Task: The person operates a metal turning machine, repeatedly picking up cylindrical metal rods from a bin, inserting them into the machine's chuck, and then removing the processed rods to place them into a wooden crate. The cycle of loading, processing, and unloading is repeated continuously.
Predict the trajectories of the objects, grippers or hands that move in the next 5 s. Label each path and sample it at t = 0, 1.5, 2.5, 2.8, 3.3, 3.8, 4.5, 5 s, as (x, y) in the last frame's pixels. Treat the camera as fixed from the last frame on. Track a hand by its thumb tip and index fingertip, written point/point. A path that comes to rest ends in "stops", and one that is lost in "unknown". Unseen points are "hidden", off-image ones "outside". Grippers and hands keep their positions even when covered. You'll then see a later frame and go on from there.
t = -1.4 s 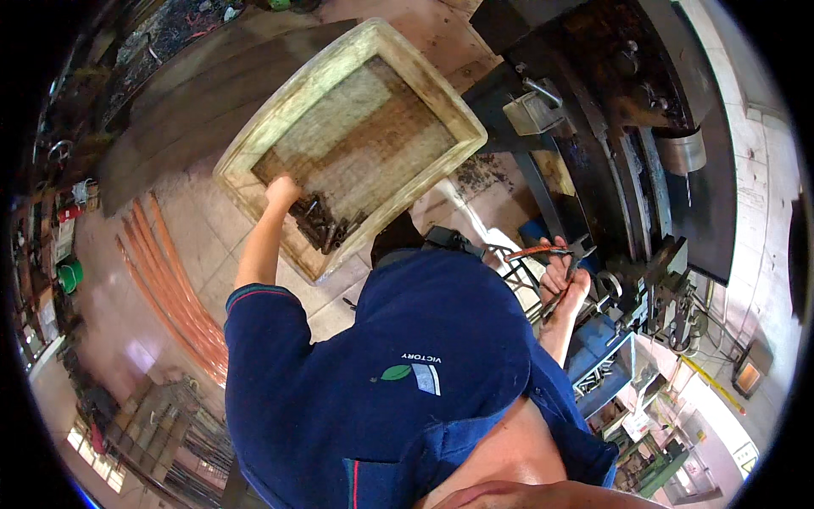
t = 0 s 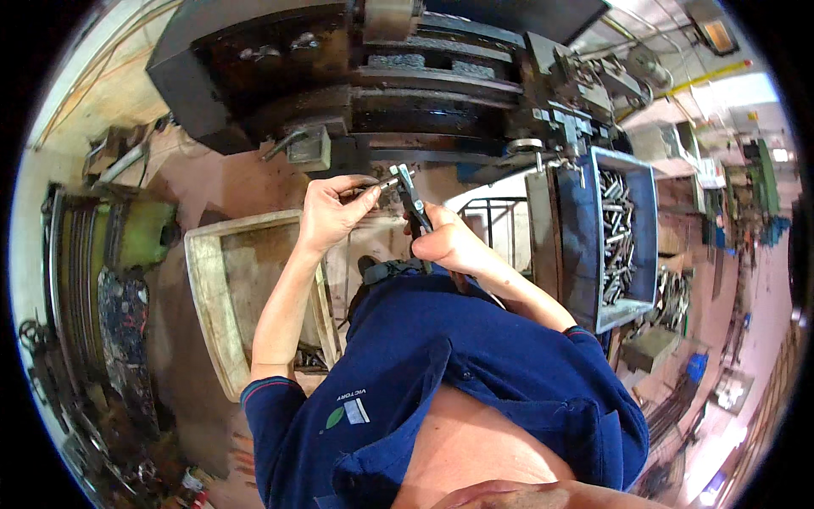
red-handled pliers: (415, 207) (488, 63) (454, 55) (450, 53) (447, 48) (454, 49) (496, 65) (559, 180)
short hollow metal rod: (385, 183) (478, 32) (443, 28) (439, 27) (435, 23) (440, 23) (502, 38) (594, 178)
left hand: (378, 191)/(378, 186) (506, 106)/(498, 97) (470, 104)/(465, 101) (472, 104)/(465, 97) (466, 101)/(459, 98) (470, 105)/(465, 101) (491, 116)/(486, 110) (519, 189)/(526, 165)
right hand: (418, 246)/(419, 230) (478, 75)/(480, 68) (447, 66)/(451, 62) (447, 65)/(450, 63) (440, 61)/(442, 61) (447, 60)/(448, 62) (481, 70)/(484, 72) (556, 188)/(558, 176)

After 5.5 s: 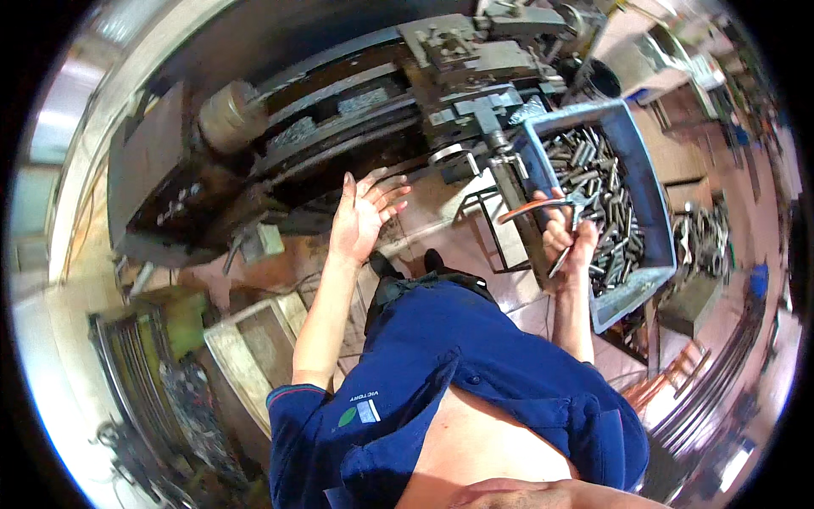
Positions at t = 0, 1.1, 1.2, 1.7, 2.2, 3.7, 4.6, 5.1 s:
red-handled pliers: (563, 214) (341, 298) (341, 301) (322, 310) (302, 334) (363, 99) (320, 110) (325, 109)
short hollow metal rod: hidden hidden hidden (305, 387) (263, 332) (340, 73) (297, 90) (306, 86)
left hand: (346, 176)/(386, 171) (324, 388)/(321, 386) (328, 385)/(325, 383) (302, 387)/(302, 391) (257, 350)/(259, 346) (386, 157)/(386, 131) (356, 168)/(355, 152) (351, 172)/(353, 152)
right hand: (587, 217)/(557, 193) (339, 299)/(331, 287) (340, 303)/(332, 289) (326, 317)/(319, 307) (320, 354)/(314, 341) (354, 120)/(358, 108) (311, 131)/(322, 122) (314, 129)/(323, 121)

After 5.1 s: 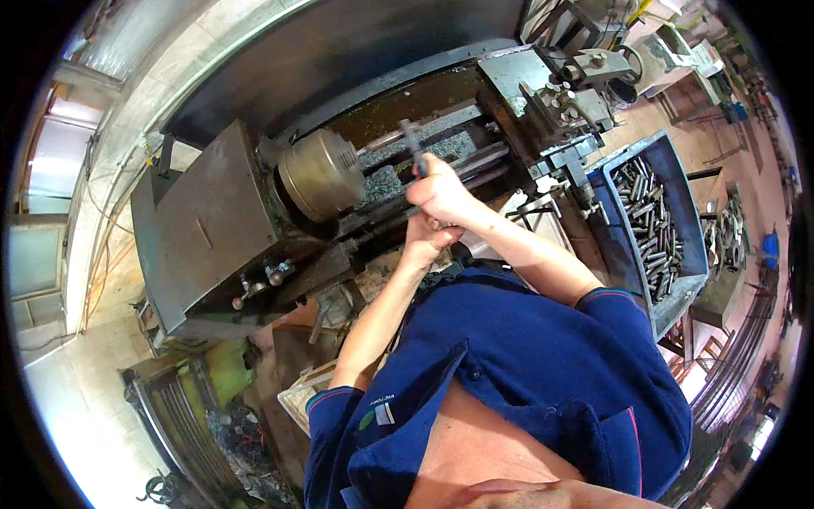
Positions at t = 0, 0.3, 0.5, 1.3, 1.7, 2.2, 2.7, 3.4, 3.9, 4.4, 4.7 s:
red-handled pliers: (420, 163) (430, 158) (412, 165) (421, 159) (421, 161) (526, 189) (605, 276) (566, 289) (499, 323) (482, 340) (478, 351)
short hollow metal rod: (393, 135) (405, 129) (380, 141) (390, 136) (391, 137) (537, 153) (637, 252) hidden hidden hidden hidden
left hand: (461, 234)/(453, 209) (468, 229)/(461, 205) (463, 230)/(455, 210) (463, 223)/(459, 212) (469, 227)/(461, 202) (512, 254)/(497, 202) (476, 269)/(471, 255) (425, 324)/(423, 317) (379, 435)/(371, 432) (389, 442)/(384, 442) (400, 442)/(399, 439)
right hand: (414, 188)/(418, 176) (423, 184)/(427, 174) (413, 189)/(415, 178) (414, 184)/(415, 175) (418, 184)/(423, 175) (516, 214)/(513, 175) (605, 275)/(598, 262) (571, 289)/(556, 284) (506, 313)/(481, 313) (485, 334)/(465, 330) (484, 347)/(464, 341)

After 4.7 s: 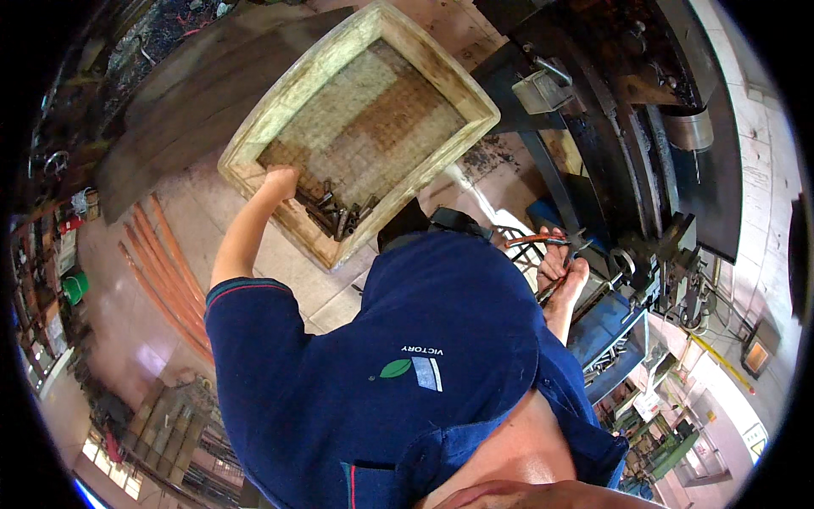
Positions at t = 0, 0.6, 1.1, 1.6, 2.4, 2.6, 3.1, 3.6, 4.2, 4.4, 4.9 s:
red-handled pliers: (560, 248) (566, 235) (562, 231) (568, 238) (649, 233) (667, 220) (675, 196) (670, 176) (673, 180) (672, 187) (674, 175)
short hollow metal rod: hidden (325, 148) (578, 186) (580, 209) (666, 215) (682, 204) (689, 176) (683, 158) (685, 162) (685, 168) (686, 159)
left hand: (285, 188)/(287, 184) (316, 151)/(309, 157) (565, 175)/(549, 185) (580, 200)/(562, 204) (612, 264)/(619, 249) (642, 254)/(640, 236) (655, 232)/(648, 219) (652, 218)/(644, 205) stops
right hand: (581, 253)/(558, 230) (569, 245)/(556, 224) (551, 264)/(543, 236) (549, 256)/(555, 248) (640, 228)/(643, 225) (659, 219)/(663, 209) (667, 194)/(664, 190) (663, 178)/(660, 173) stops

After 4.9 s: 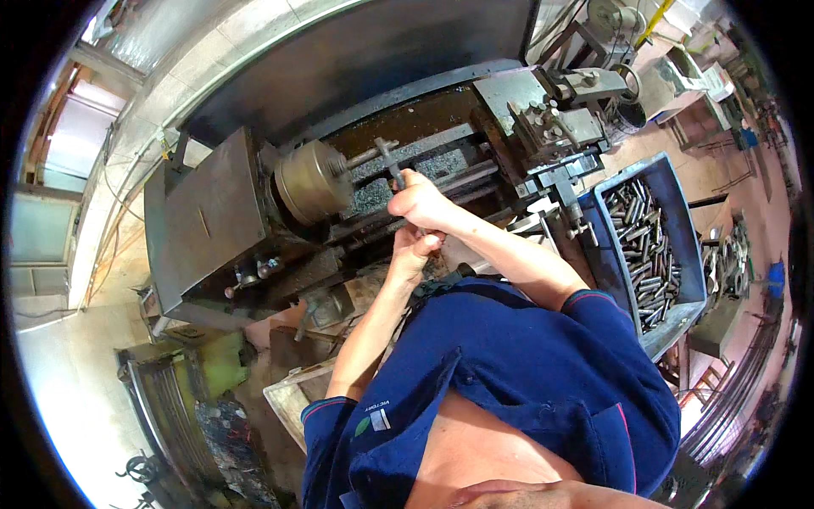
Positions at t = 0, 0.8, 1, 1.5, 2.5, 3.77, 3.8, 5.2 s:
red-handled pliers: (397, 177) (396, 182) (425, 171) (542, 235) (578, 306) (467, 340) (463, 343) (461, 327)
short hollow metal rod: (373, 153) (369, 156) (399, 143) (568, 211) hidden hidden hidden hidden
short hollow metal rod: hidden hidden hidden hidden hidden (373, 443) (368, 445) (435, 306)
left hand: (441, 237)/(439, 226) (440, 240)/(436, 229) (460, 237)/(454, 222) (506, 290)/(503, 236) (425, 308)/(414, 324) (377, 443)/(374, 445) (371, 442)/(370, 445) (426, 354)/(428, 341)
right hand: (399, 202)/(401, 190) (395, 201)/(397, 192) (419, 190)/(423, 186) (530, 246)/(530, 219) (582, 308)/(570, 296) (472, 336)/(455, 331) (468, 340)/(451, 335) (456, 350)/(450, 335)

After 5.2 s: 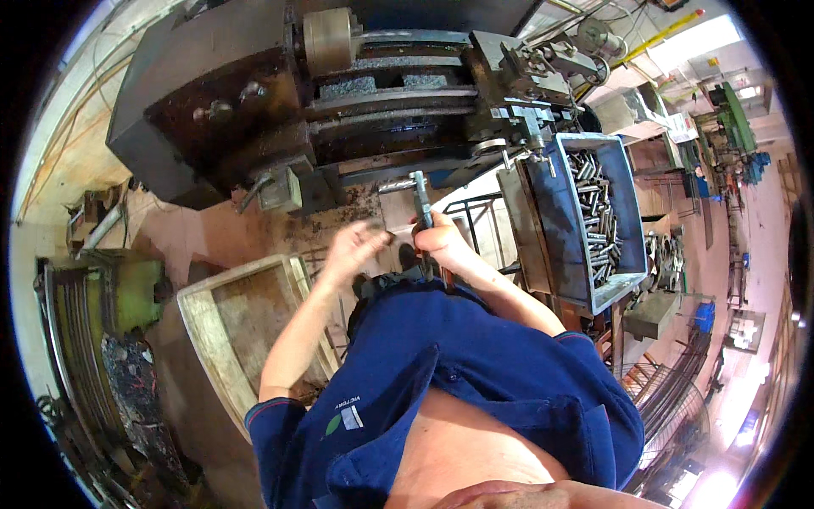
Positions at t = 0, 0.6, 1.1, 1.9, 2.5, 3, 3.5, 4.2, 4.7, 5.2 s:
red-handled pliers: (425, 213) (449, 93) (440, 67) (399, 68) (401, 70) (407, 68) (400, 63) (399, 65) (400, 67) (459, 82)
short hollow metal rod: (402, 185) (433, 63) (423, 40) (383, 43) (384, 44) (389, 43) (380, 40) (384, 40) (383, 42) (457, 49)
left hand: (383, 236)/(385, 227) (462, 156)/(455, 136) (463, 111)/(455, 109) (424, 119)/(419, 117) (423, 122)/(421, 114) (429, 117)/(425, 114) (427, 112)/(422, 114) (427, 110)/(422, 113) (426, 117)/(420, 116) (456, 136)/(448, 115)
right hand: (416, 237)/(410, 223) (438, 108)/(437, 96) (430, 82)/(428, 77) (395, 85)/(398, 80) (395, 84)/(399, 81) (398, 85)/(401, 83) (393, 79)/(396, 80) (392, 81)/(394, 82) (392, 81)/(396, 82) (446, 92)/(444, 82)

